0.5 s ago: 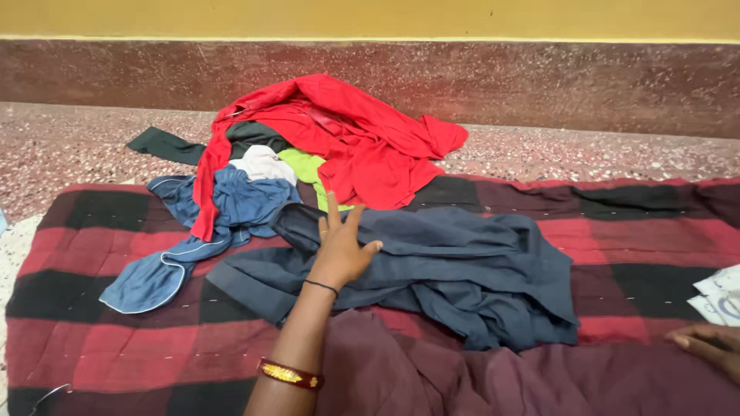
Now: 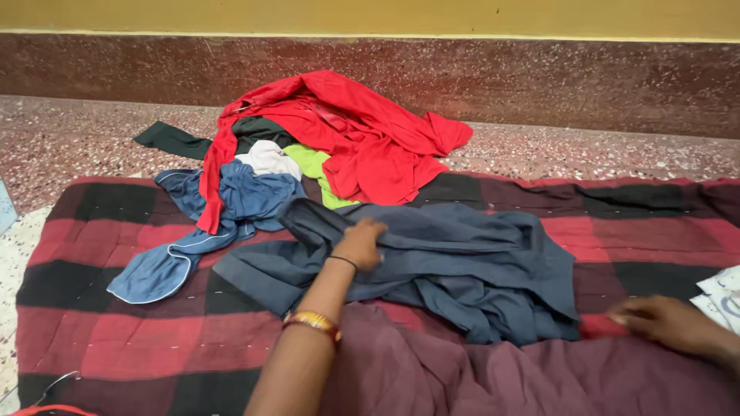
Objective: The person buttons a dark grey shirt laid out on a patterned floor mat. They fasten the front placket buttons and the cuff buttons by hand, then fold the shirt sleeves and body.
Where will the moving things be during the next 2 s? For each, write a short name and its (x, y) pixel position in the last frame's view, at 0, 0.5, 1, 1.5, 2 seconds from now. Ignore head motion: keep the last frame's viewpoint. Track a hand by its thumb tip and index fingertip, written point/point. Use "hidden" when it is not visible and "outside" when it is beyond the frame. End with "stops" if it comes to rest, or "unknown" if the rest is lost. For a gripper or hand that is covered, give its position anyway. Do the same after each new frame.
left hand: (378, 257)/(385, 222) (403, 257)/(399, 247) (432, 233)/(433, 225) (398, 218)/(388, 179) (413, 236)/(408, 224)
right hand: (619, 320)/(615, 316) (562, 293)/(555, 288) (464, 274)/(466, 254) (565, 231)/(558, 218) (567, 279)/(565, 263)

